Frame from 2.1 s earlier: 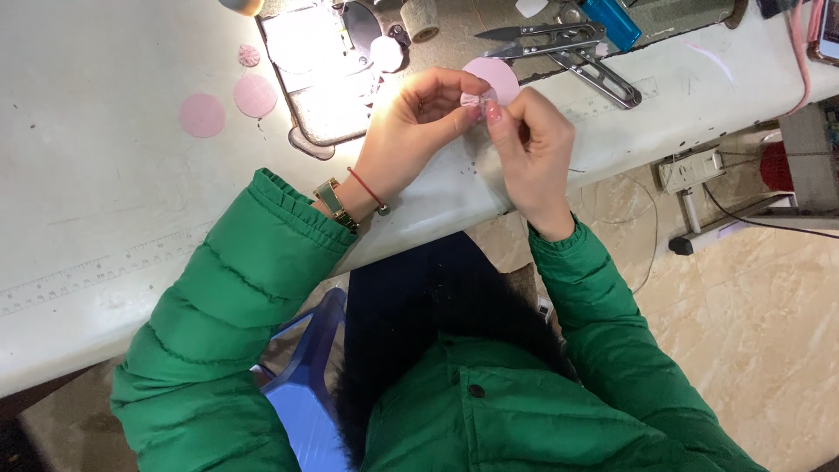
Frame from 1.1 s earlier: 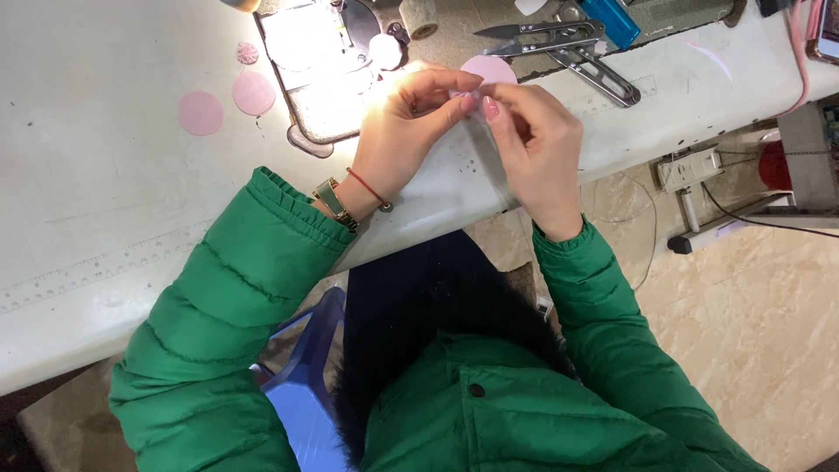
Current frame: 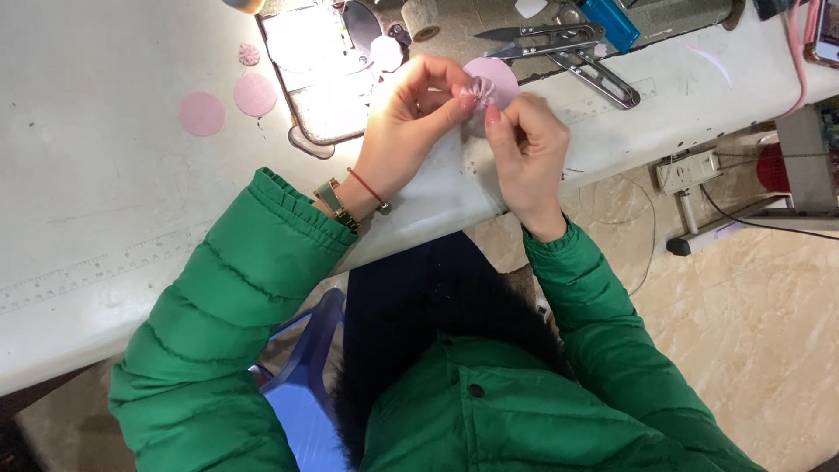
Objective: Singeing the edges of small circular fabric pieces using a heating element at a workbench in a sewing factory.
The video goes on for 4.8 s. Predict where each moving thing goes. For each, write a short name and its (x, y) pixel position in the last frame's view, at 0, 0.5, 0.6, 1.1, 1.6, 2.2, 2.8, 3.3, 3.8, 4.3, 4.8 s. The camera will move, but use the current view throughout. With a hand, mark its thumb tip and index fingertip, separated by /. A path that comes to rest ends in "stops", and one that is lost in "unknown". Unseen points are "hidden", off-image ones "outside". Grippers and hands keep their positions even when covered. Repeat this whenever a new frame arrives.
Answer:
small gathered pink fabric flower: (481, 92) (481, 104) (479, 99) (479, 98) (475, 106) (478, 116) (466, 103) (469, 104) (463, 102) stops
left hand: (471, 97)/(464, 90) (469, 100)/(475, 93) (471, 101)/(476, 86) (468, 94)/(470, 78) (467, 96)/(457, 85) (470, 103)/(491, 100) (468, 106)/(471, 96) (465, 97)/(472, 91) (467, 108)/(470, 95) (461, 114)/(465, 103) (457, 111)/(463, 102)
right hand: (493, 107)/(512, 148) (503, 97)/(492, 101) (500, 96)/(496, 108) (494, 104)/(493, 91) (487, 107)/(484, 98) (495, 104)/(506, 74) (491, 124)/(487, 117) (543, 109)/(533, 124) (499, 107)/(499, 89) (476, 118)/(507, 157) (480, 126)/(505, 163)

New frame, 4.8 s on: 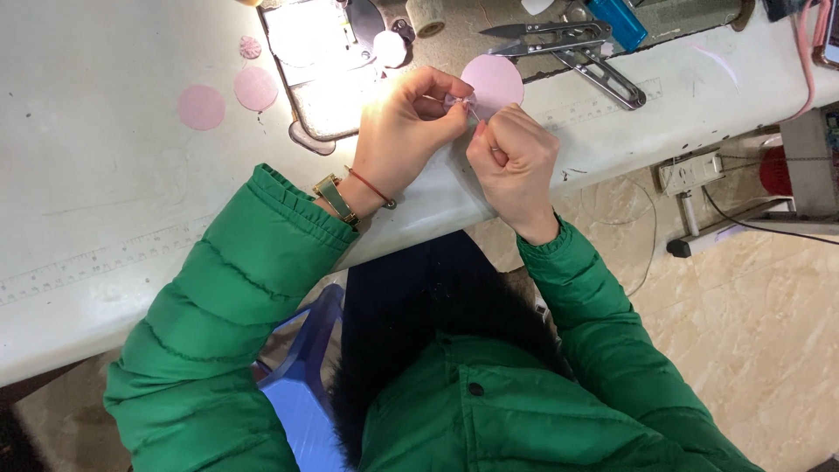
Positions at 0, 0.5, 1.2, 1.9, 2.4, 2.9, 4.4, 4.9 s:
small gathered pink fabric flower: (463, 102) (478, 93) (476, 95) (470, 100) (471, 99) (473, 99) (474, 89) (477, 90)
left hand: (461, 109)/(467, 99) (474, 99)/(482, 76) (470, 92)/(480, 58) (474, 101)/(477, 87) (464, 97)/(484, 81) (462, 95)/(471, 88) (473, 100)/(480, 69) (469, 93)/(483, 62)
right hand: (484, 124)/(509, 162) (487, 106)/(496, 116) (520, 92)/(516, 91) (460, 123)/(485, 66) (499, 122)/(482, 118) (496, 96)/(499, 111) (489, 100)/(512, 138) (487, 99)/(506, 126)

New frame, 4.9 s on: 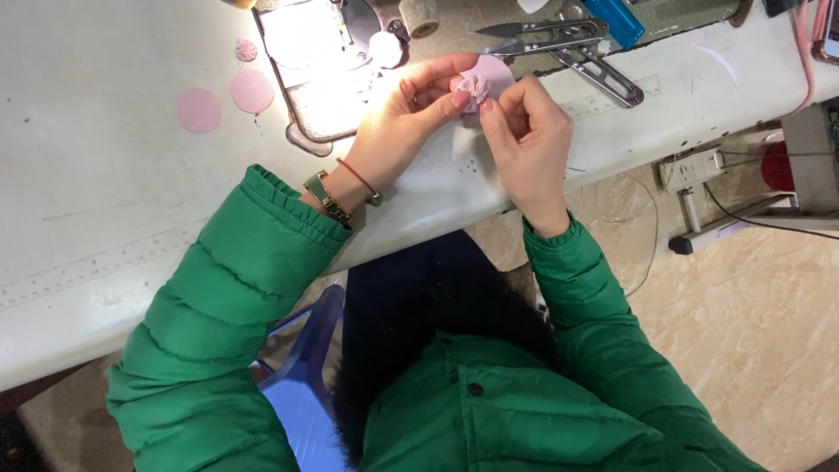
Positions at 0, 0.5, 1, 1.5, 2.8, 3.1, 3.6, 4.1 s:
left hand: (467, 93)/(480, 61) (466, 93)/(471, 93) (477, 112)/(489, 83) (464, 92)/(484, 76) (463, 99)/(457, 70) (465, 94)/(459, 70) (466, 96)/(461, 78) (463, 91)/(455, 73)
right hand: (485, 98)/(504, 125) (490, 93)/(489, 101) (491, 92)/(500, 112) (479, 103)/(489, 91) (478, 107)/(492, 91) (477, 109)/(489, 101) (477, 110)/(485, 97) (485, 105)/(488, 93)

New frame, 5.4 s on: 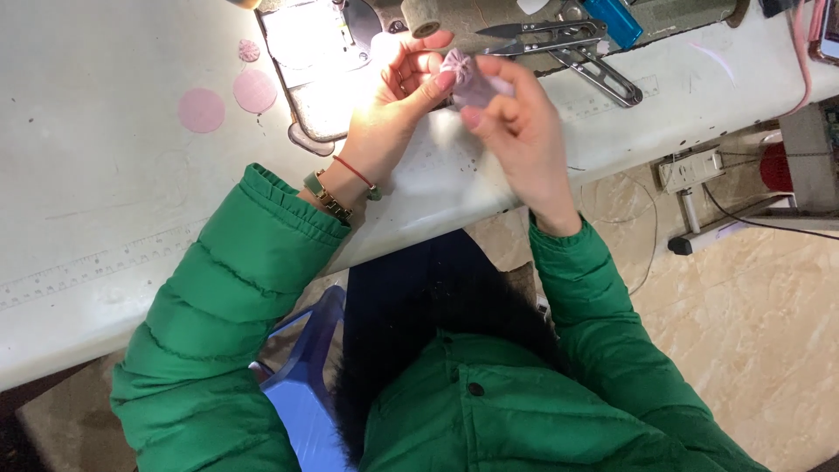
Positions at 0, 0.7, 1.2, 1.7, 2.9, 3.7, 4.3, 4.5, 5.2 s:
small gathered pink fabric flower: (458, 71) (457, 73) (455, 66) (400, 97) (486, 73) (474, 83) (477, 85) (481, 90) (474, 72)
left hand: (449, 73)/(447, 36) (450, 75)/(452, 54) (445, 71)/(447, 42) (393, 102)/(383, 76) (483, 81)/(483, 71) (467, 84)/(474, 82) (469, 83)/(463, 49) (470, 84)/(496, 70) (464, 78)/(470, 56)
right hand: (464, 111)/(476, 64) (561, 91)/(541, 116) (511, 69)/(504, 56) (413, 98)/(411, 90) (501, 75)/(501, 65) (488, 78)/(492, 74) (488, 76)/(499, 78) (508, 75)/(502, 79) (490, 99)/(484, 101)

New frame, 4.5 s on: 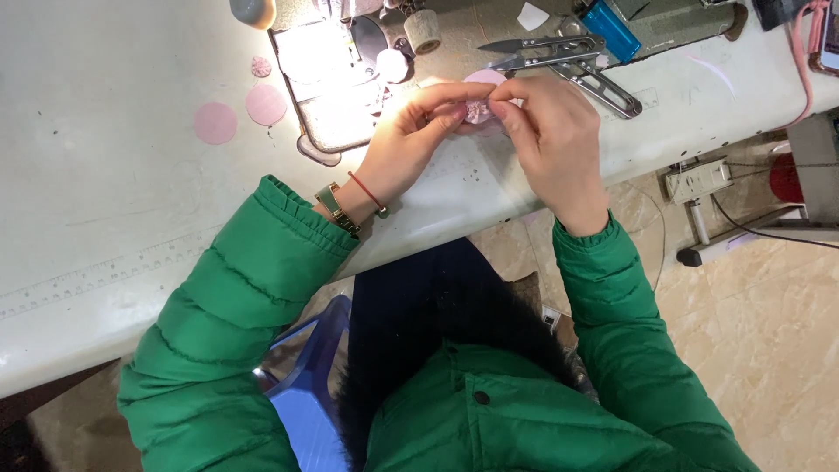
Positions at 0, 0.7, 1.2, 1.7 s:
small gathered pink fabric flower: (477, 111) (471, 95) (463, 96) (470, 90)
left hand: (466, 106)/(492, 93) (461, 100)/(467, 78) (454, 100)/(462, 87) (458, 95)/(468, 75)
right hand: (502, 98)/(498, 101) (485, 121)/(480, 123) (475, 127)/(455, 130) (471, 117)/(465, 114)

